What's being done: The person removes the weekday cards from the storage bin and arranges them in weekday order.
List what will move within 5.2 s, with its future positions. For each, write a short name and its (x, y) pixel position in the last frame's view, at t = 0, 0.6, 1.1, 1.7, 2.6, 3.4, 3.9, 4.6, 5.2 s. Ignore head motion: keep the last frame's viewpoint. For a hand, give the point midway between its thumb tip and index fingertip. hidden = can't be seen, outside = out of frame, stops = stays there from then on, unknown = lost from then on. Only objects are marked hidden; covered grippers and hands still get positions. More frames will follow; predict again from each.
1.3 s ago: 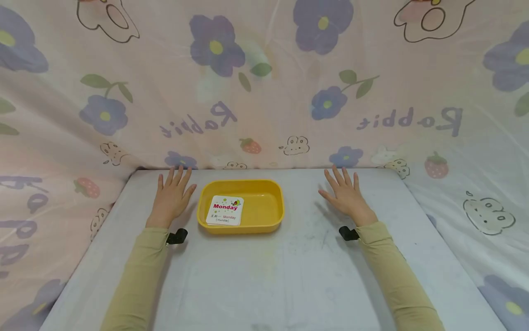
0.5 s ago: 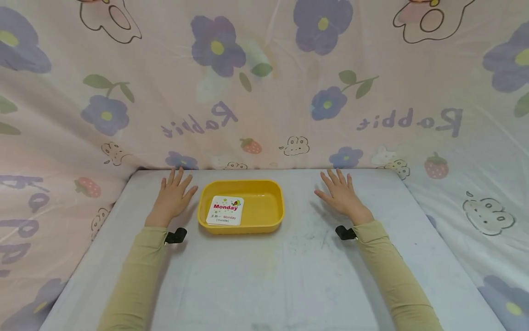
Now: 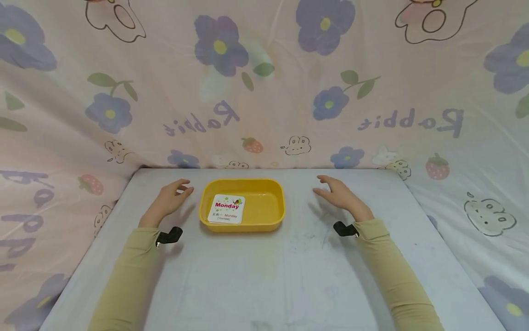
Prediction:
Monday card: (226, 209) (226, 209) (226, 209) (226, 209) (226, 211) (227, 211) (228, 211) (233, 206) (238, 200)
left hand: (193, 185) (206, 191) stops
right hand: (319, 183) (296, 169) (265, 180) (249, 187) (243, 191) (240, 197) (242, 202) (247, 197) (252, 189)

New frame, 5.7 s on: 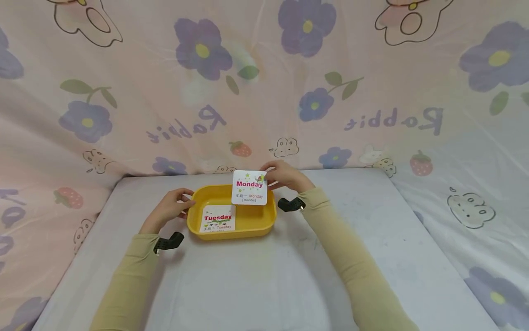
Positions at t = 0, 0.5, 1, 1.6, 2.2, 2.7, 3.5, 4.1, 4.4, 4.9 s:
Monday card: (250, 188) (278, 177) (294, 184) (292, 192) (288, 192) stops
right hand: (263, 176) (291, 166) (305, 174) (304, 182) (301, 182) stops

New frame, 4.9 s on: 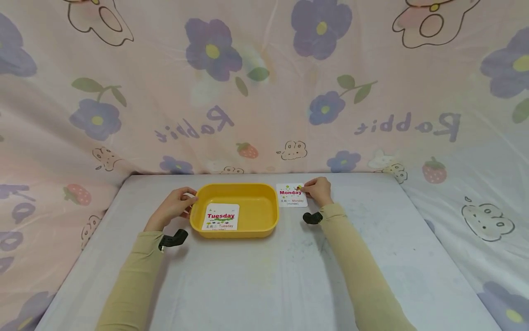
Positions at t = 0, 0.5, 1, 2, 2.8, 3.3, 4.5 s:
right hand: (306, 188) (305, 177) (280, 167) (242, 188) (242, 197) (240, 200) (236, 207)

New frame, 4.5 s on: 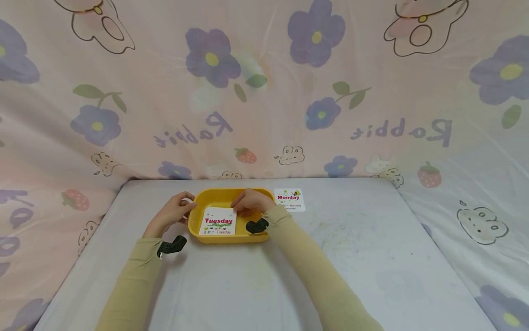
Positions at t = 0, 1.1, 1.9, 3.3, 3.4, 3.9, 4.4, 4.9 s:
Tuesday card: (218, 222) (218, 218) (224, 215) (276, 185) (281, 185) (300, 186) (314, 191) (322, 198)
right hand: (234, 211) (232, 208) (237, 204) (289, 175) (293, 175) (311, 175) (327, 180) (335, 188)

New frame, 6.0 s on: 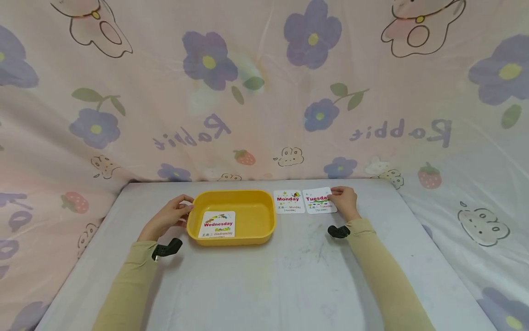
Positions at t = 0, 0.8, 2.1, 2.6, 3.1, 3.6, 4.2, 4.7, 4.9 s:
right hand: (333, 194) (334, 194) (334, 193) (307, 179) (258, 184) (235, 202) (234, 206) (233, 209) (231, 210)

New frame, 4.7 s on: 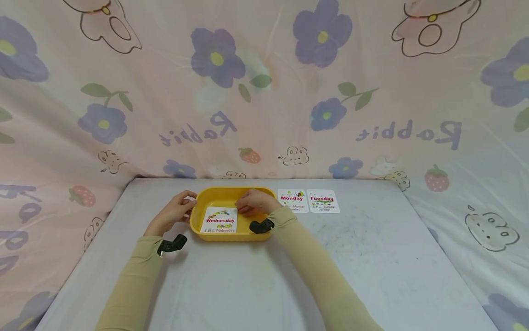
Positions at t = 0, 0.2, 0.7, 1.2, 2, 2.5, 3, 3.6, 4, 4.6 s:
Wednesday card: (220, 220) (220, 219) (220, 218) (223, 213) (227, 205) (247, 204) (264, 194) (295, 186) (321, 187) (338, 198)
right hand: (237, 207) (236, 208) (235, 210) (238, 204) (243, 196) (260, 190) (281, 185) (313, 176) (338, 178) (354, 186)

